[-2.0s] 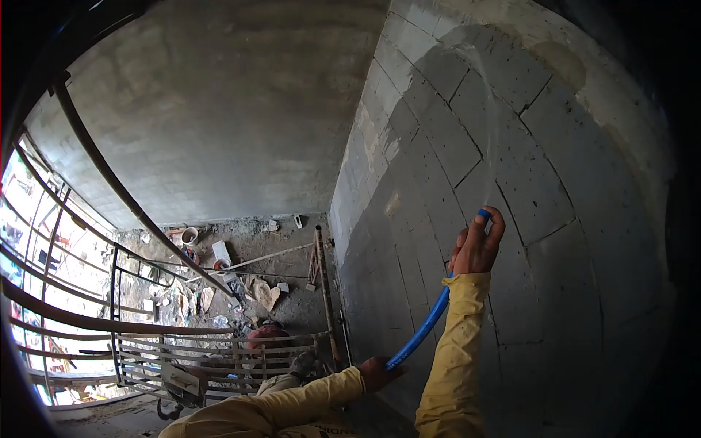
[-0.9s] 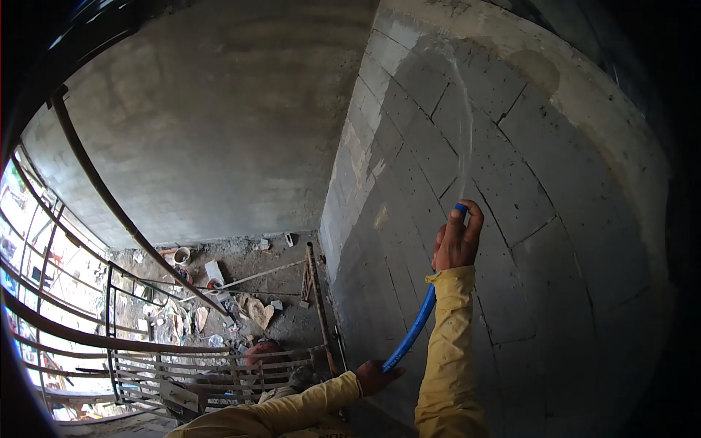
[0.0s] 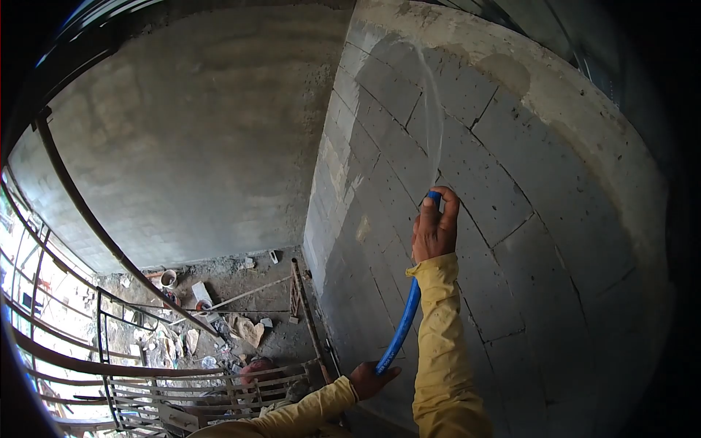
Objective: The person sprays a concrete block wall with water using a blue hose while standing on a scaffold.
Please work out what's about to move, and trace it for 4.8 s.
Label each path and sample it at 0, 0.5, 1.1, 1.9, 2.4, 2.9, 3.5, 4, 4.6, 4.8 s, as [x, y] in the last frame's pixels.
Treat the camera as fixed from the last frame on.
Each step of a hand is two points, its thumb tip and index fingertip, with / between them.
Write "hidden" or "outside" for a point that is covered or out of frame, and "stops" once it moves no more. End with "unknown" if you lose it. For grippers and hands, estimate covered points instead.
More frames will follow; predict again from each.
blue water hose: [411, 309] [414, 306] [420, 311] [416, 313] [416, 323] [414, 321] [414, 336] [410, 330] stops
left hand: [400, 370]/[383, 379] [402, 369]/[383, 379] [406, 374]/[389, 380] [407, 372]/[389, 381] [407, 381]/[389, 390] [405, 380]/[386, 389] [408, 383]/[389, 392] [406, 378]/[388, 388] stops
right hand: [430, 198]/[433, 193] [427, 197]/[429, 194] [426, 202]/[430, 198] [421, 203]/[426, 198] [406, 222]/[412, 218] [406, 221]/[413, 216] [397, 237]/[404, 231] [404, 227]/[411, 221] [394, 232]/[401, 226] [396, 226]/[402, 219]

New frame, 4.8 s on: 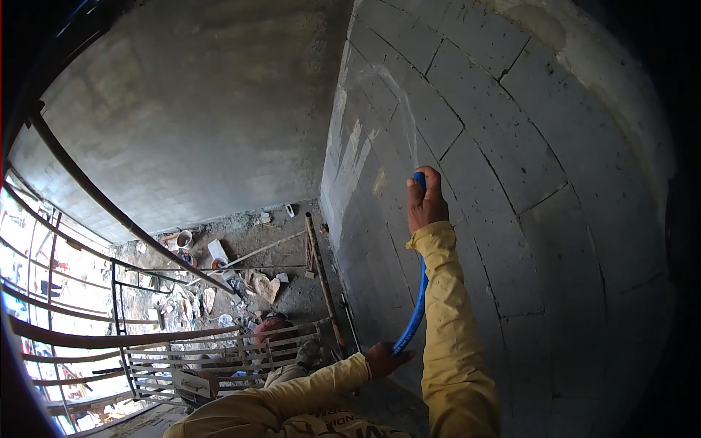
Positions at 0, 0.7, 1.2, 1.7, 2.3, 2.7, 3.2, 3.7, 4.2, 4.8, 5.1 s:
blue water hose: [421, 303] [417, 306] [418, 283] [424, 283] [428, 290] [441, 300] [458, 319] [452, 320] [438, 307] [433, 334] [423, 350]
left hand: [414, 353]/[394, 362] [412, 354]/[392, 362] [409, 344]/[392, 352] [413, 344]/[392, 352] [414, 349]/[394, 357] [421, 359]/[399, 365] [429, 371]/[407, 376] [427, 371]/[406, 376] [420, 364]/[398, 370] [420, 373]/[401, 378] [419, 376]/[401, 380]
right hand: [414, 181]/[421, 173] [401, 185]/[409, 178] [421, 166]/[429, 159] [431, 165]/[438, 157] [434, 170]/[442, 161] [452, 180]/[459, 171] [483, 204]/[488, 195] [480, 208]/[485, 197] [451, 197]/[459, 185] [428, 209]/[435, 200] [414, 220]/[421, 210]

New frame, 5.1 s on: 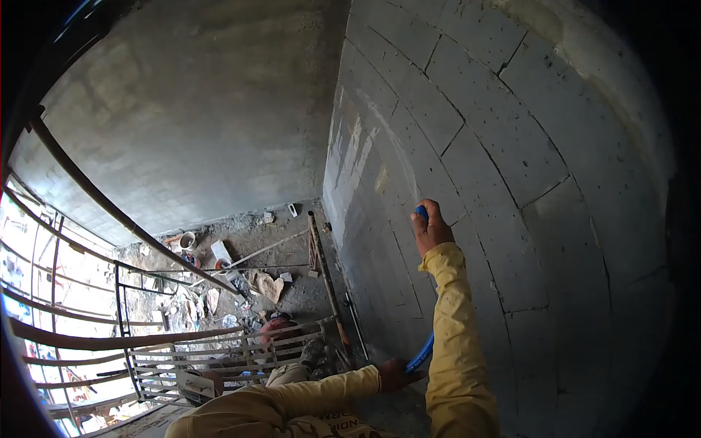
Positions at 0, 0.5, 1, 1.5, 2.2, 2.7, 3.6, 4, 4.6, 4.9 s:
blue water hose: [427, 347] [421, 343] [421, 345] [423, 347] [418, 350] [416, 358] [413, 363] [414, 365] stops
left hand: [424, 374]/[406, 378] [417, 370]/[408, 371] [420, 370]/[402, 374] [417, 373]/[403, 374] [415, 374]/[401, 375] [412, 379]/[401, 377] [411, 381]/[400, 380] [409, 382]/[402, 379] [411, 384]/[399, 383] [411, 388]/[404, 384]
right hand: [416, 215]/[423, 205] [412, 209]/[419, 200] [412, 214]/[419, 204] [418, 225]/[426, 217] [409, 228]/[416, 219] [405, 237]/[412, 229] [402, 243]/[409, 235] unknown

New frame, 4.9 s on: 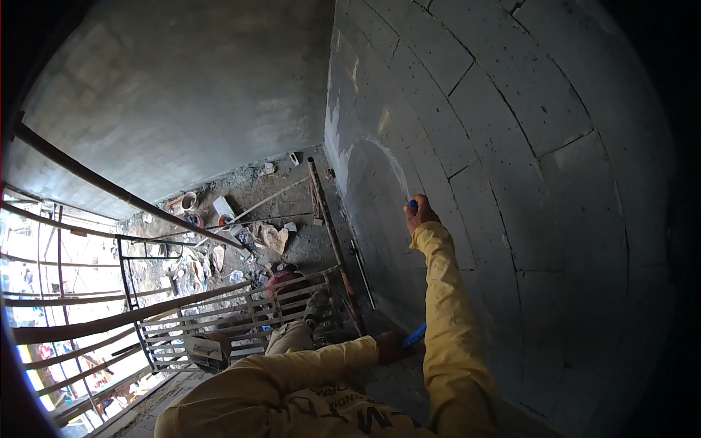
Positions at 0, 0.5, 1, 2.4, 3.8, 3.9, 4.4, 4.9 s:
blue water hose: [421, 332] [421, 332] [415, 320] [404, 320] [406, 329] [408, 332] stops
left hand: [417, 352]/[409, 346] [416, 352]/[408, 350] [411, 342]/[400, 341] [407, 339]/[397, 337] [409, 346]/[402, 341] [409, 348]/[403, 343] stops
right hand: [407, 207]/[416, 201] [412, 209]/[421, 201] [401, 188]/[409, 179] [379, 186]/[387, 178] [386, 205]/[393, 197] [389, 208]/[397, 201] [397, 221]/[405, 213] [395, 217]/[403, 209]

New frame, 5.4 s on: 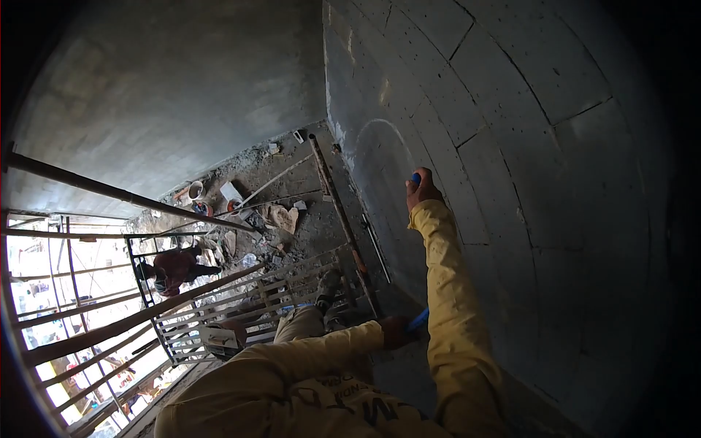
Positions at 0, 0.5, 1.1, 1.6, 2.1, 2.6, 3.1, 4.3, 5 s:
blue water hose: [423, 316] [427, 303] [423, 293] [422, 298] [426, 300] [425, 300] [425, 298] [417, 305] [417, 308]
right hand: [410, 181]/[419, 173] [424, 166]/[434, 158] [411, 157]/[420, 147] [410, 161]/[420, 150] [416, 163]/[425, 153] [414, 162]/[423, 152] [416, 161]/[425, 150] [396, 167]/[405, 156] [395, 168]/[404, 157]

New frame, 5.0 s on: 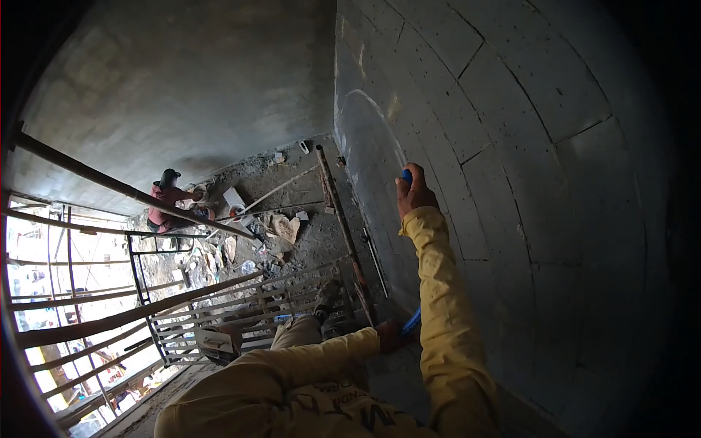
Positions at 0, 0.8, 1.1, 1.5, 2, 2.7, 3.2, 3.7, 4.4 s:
right hand: [401, 180]/[410, 170] [404, 180]/[413, 168] [404, 179]/[413, 169] [402, 178]/[411, 169] [398, 175]/[407, 165] [395, 173]/[404, 164] [392, 175]/[401, 165] [391, 176]/[400, 167] [407, 196]/[416, 189]

